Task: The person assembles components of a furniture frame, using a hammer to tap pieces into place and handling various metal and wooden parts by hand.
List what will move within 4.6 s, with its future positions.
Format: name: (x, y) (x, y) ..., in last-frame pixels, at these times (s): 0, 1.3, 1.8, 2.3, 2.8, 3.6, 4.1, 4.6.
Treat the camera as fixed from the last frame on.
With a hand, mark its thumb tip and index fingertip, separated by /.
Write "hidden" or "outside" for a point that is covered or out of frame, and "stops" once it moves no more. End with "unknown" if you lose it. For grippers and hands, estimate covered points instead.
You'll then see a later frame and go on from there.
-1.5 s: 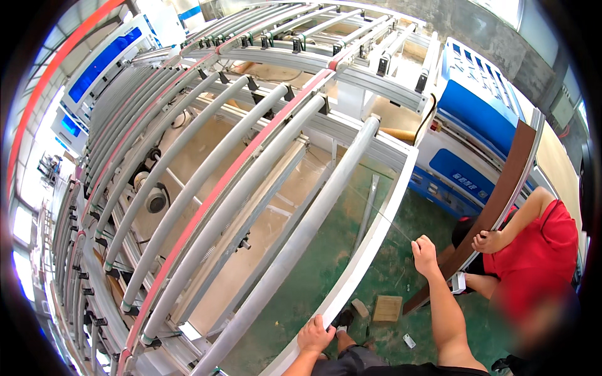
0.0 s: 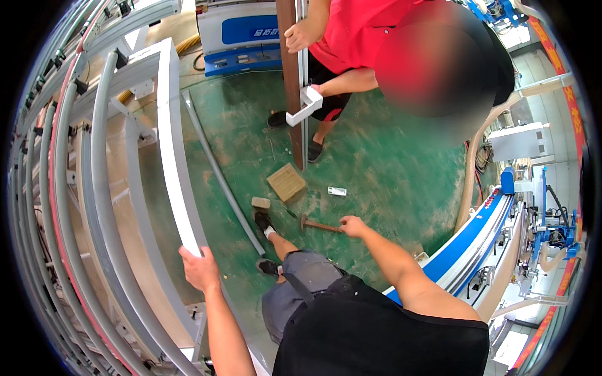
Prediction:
left hand: (199, 249)/(185, 251) (187, 256)/(171, 257) (196, 250)/(177, 249) (191, 246)/(177, 242) (225, 320)/(216, 315) (286, 208)/(275, 209) (276, 191)/(266, 192) (281, 196)/(267, 193)
right hand: (338, 229)/(339, 221) (353, 230)/(351, 225) (343, 210)/(342, 199) (310, 206)/(312, 186) (344, 219)/(338, 203) (287, 172)/(295, 167) (281, 172)/(287, 170) (291, 178)/(295, 161)

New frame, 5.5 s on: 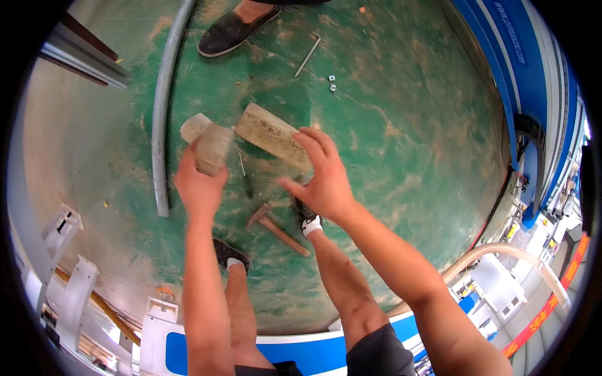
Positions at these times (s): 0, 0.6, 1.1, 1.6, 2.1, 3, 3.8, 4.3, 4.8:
small concrete brick piece: (214, 149) (277, 146) (290, 138) (356, 172) (335, 173) (272, 168) (269, 164) (267, 162) (269, 179)
small concrete brick piece: (194, 127) (194, 127) (197, 132) (277, 157) (279, 157) hidden hidden hidden hidden
left hand: (221, 161)/(202, 142) (200, 134)/(175, 113) (206, 139)/(183, 138) (249, 154)/(279, 139) (255, 146)/(276, 135) (257, 161)/(254, 119) (259, 261)/(240, 243) (275, 293)/(256, 277) (252, 308)/(235, 298)
right hand: (285, 184)/(296, 133) (287, 169)/(292, 129) (290, 162)/(305, 128) (348, 195)/(367, 169) (325, 200)/(349, 163) (289, 193)/(297, 149) (282, 185)/(290, 145) (273, 176)/(294, 127) (286, 222)/(306, 176)

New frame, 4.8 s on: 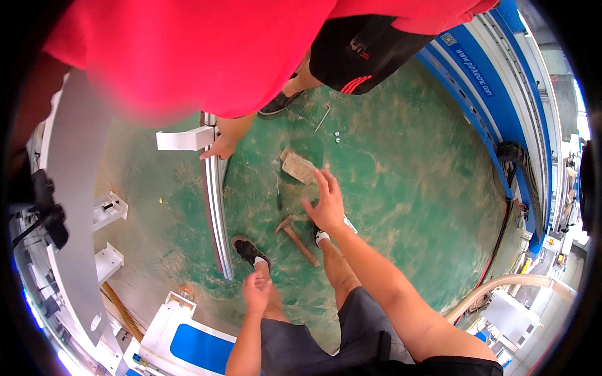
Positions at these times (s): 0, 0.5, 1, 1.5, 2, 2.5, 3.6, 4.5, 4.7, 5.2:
left hand: (271, 282)/(260, 272) (281, 309)/(269, 300) (262, 329)/(247, 323) (276, 336)/(264, 331) (277, 344)/(264, 338) (275, 345)/(262, 337) (274, 342)/(263, 334) (273, 340)/(263, 333) (262, 337)/(255, 330) unknown
right hand: (305, 200)/(316, 169) (338, 241)/(342, 211) (349, 291)/(348, 269) (372, 287)/(375, 265) (356, 295)/(356, 275) (358, 293)/(359, 271) (358, 293)/(361, 276) (358, 294)/(361, 277) (359, 293)/(361, 276) (354, 258)/(354, 238)

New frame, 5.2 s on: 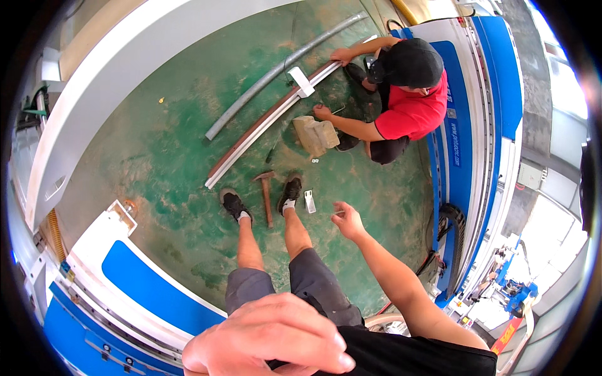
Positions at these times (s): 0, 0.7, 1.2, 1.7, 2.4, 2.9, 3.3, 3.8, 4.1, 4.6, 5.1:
left hand: outside (256, 164)/(249, 145) (284, 111)/(276, 96) (284, 107)/(277, 98) (275, 88)/(274, 91) (238, 99)/(237, 99) (234, 104)/(232, 105) (237, 118)/(235, 111) (267, 139)/(256, 115) (267, 132)/(260, 121) (268, 128)/(261, 115)
right hand: (332, 218)/(335, 204) (328, 181)/(336, 168) (308, 172)/(316, 164) (347, 165)/(349, 157) (336, 130)/(339, 135) (336, 169)/(335, 170) (320, 174)/(321, 174) (322, 188)/(322, 186) (313, 177)/(315, 174) (295, 165)/(296, 163) (289, 170)/(289, 167)

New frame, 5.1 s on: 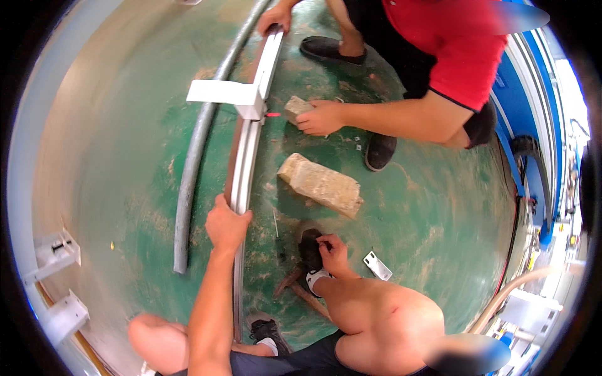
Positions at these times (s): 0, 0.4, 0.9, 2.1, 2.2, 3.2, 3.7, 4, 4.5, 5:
aluminium rail with brown board and white bracket: (250, 120) (245, 117) (230, 115) (211, 109) (212, 109) (219, 88) (240, 93) (244, 93) (252, 95) (256, 94)
left hand: (247, 213)/(225, 200) (240, 212)/(218, 199) (217, 206)/(198, 193) (170, 211)/(156, 190) (170, 211)/(156, 189) (169, 203)/(155, 178) (201, 205)/(182, 183) (205, 213)/(185, 189) (202, 233)/(176, 203) (186, 252)/(161, 216)
right hand: (322, 244)/(319, 239) (316, 245)/(315, 240) (313, 242)/(312, 238) (313, 243)/(313, 238) (313, 243)/(313, 238) (315, 244)/(314, 241) (316, 243)/(314, 240) (315, 245)/(313, 241) (379, 254)/(396, 250) (378, 273)/(400, 276)

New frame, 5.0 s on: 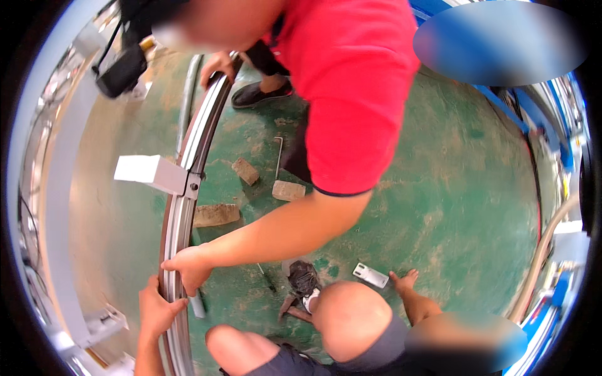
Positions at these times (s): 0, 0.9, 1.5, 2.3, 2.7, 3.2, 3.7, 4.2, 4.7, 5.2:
aluminium rail with brown board and white bracket: (183, 197) (239, 200) (246, 202) (238, 206) (215, 216) (195, 222) (163, 222) (148, 219) (133, 222) (119, 223)
small concrete brick piece: (245, 171) hidden hidden hidden (241, 165) hidden hidden hidden (249, 214) (249, 214)
left hand: (186, 301)/(166, 282) (256, 283)/(236, 276) (269, 277)/(251, 272) (264, 287)/(243, 278) (240, 301)/(221, 284) (218, 309)/(199, 286) (184, 309)/(160, 289) (166, 305)/(145, 289) (150, 292)/(131, 266) (129, 291)/(103, 267)
right hand: (389, 273)/(415, 269) (394, 256)/(403, 247) (399, 252)/(404, 245) (298, 176)/(291, 159) (248, 183)/(240, 161) (210, 228)/(210, 259) (215, 219)/(192, 217) (216, 224)/(210, 202) (284, 224)/(278, 211) (278, 237)/(273, 228)

